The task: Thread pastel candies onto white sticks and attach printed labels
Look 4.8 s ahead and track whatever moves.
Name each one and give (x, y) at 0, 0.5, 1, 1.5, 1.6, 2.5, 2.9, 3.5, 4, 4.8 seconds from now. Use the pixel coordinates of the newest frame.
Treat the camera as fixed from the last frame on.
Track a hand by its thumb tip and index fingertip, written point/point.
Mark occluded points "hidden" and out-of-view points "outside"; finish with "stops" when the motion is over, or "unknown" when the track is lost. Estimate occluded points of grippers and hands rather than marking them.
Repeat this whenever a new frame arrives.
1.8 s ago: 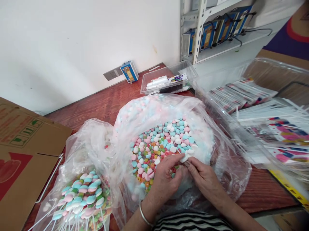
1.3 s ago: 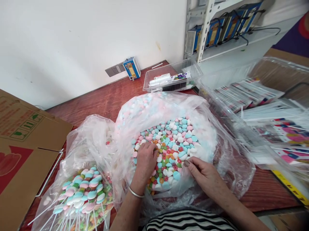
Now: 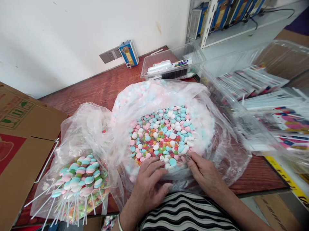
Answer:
white stick with pastel candies: (185, 151) (194, 158) (186, 163) (183, 160) (184, 161) (183, 162) (184, 158) (202, 144) (208, 141) (203, 143)
left hand: (166, 178)/(168, 172) (173, 152)/(175, 154) (169, 151)/(173, 150) (174, 156)/(175, 156) (172, 156)/(175, 154) (179, 155)/(176, 151) (179, 152)/(178, 149) (178, 128)/(180, 130) (182, 121)/(182, 122) (169, 131)/(172, 131)
right hand: (187, 158)/(184, 162) (198, 167)/(195, 173) (192, 171)/(190, 178) (189, 169)/(186, 175) (190, 167)/(186, 174) (189, 169)/(187, 177) (191, 168)/(182, 166) (202, 149)/(197, 155) (208, 147)/(204, 154) (204, 151)/(202, 157)

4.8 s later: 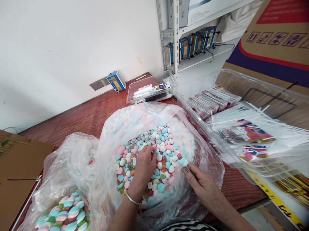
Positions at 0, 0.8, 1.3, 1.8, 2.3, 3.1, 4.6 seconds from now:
white stick with pastel candies: (184, 163) (182, 165) (172, 162) (166, 170) (166, 170) (164, 164) (160, 178)
blue and white candy: hidden (159, 158) (164, 162) (152, 154) (155, 156) (160, 158) hidden
left hand: (154, 153)/(157, 152) (159, 160)/(159, 158) (169, 170)/(166, 159) (152, 157)/(151, 151) (156, 159)/(155, 153) (157, 165)/(155, 152) (117, 188)/(121, 186)
right hand: (185, 171)/(185, 178) (183, 174)/(185, 182) (170, 164)/(170, 167) (169, 179)/(170, 190) (168, 176)/(168, 187) (164, 169)/(165, 178) (162, 186)/(164, 192)

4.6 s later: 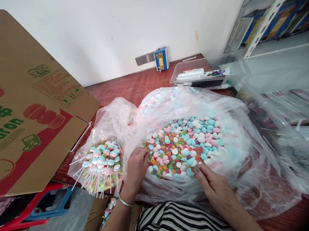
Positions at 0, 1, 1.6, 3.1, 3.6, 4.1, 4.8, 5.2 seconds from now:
white stick with pastel candies: (193, 164) (177, 168) (184, 168) (187, 167) (187, 167) (187, 167) (196, 160) (202, 155)
blue and white candy: hidden (170, 159) (177, 159) (179, 156) (179, 156) (179, 157) (192, 149) (201, 147)
left hand: (147, 153)/(150, 154) (160, 150)/(159, 146) (157, 149)/(160, 144) (154, 144)/(158, 142) (160, 144)/(163, 143) (176, 151)/(174, 148) (187, 137)/(194, 143) (198, 136)/(206, 143)
right hand: (196, 171)/(194, 177) (181, 176)/(181, 185) (188, 175)/(185, 182) (191, 173)/(190, 183) (191, 174)/(189, 183) (191, 174)/(192, 185) (198, 167)/(190, 167) (201, 157)/(192, 158)

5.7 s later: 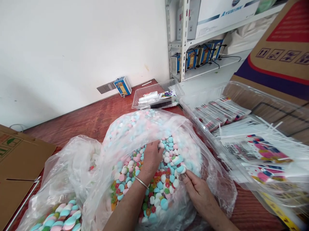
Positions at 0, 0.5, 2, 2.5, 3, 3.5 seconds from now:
white stick with pastel candies: (182, 170) (183, 169) (186, 165) (182, 162) (180, 166) (177, 178)
blue and white candy: (178, 160) (179, 160) (182, 155) (177, 154) (173, 156) (169, 167)
white round candy: (161, 145) (160, 147) (168, 154) (175, 164) (164, 156) (159, 154)
left hand: (161, 149)/(161, 142) (161, 150)/(160, 147) (171, 157)/(168, 154) (173, 161)/(173, 159) (166, 158)/(164, 154) (160, 158)/(158, 152)
right hand: (182, 174)/(176, 174) (183, 174)/(180, 179) (183, 170)/(181, 173) (180, 169)/(177, 166) (182, 173)/(180, 179) (181, 183)/(180, 194)

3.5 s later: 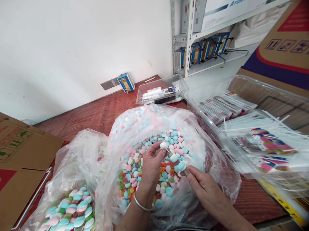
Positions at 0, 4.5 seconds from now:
large plastic bag of pastel candies: (156, 157) (165, 149)
left hand: (166, 148)/(163, 143) (142, 178)/(144, 173)
right hand: (186, 172)/(185, 181) (166, 190)/(163, 170)

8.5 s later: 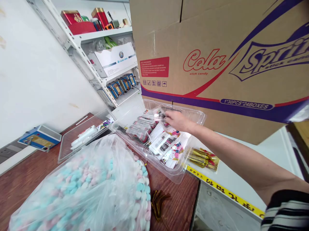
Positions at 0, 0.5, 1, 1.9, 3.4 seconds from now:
stack of printed wrappers: (160, 116) (131, 171) outside outside outside
right hand: (165, 118)/(163, 121) outside outside outside outside

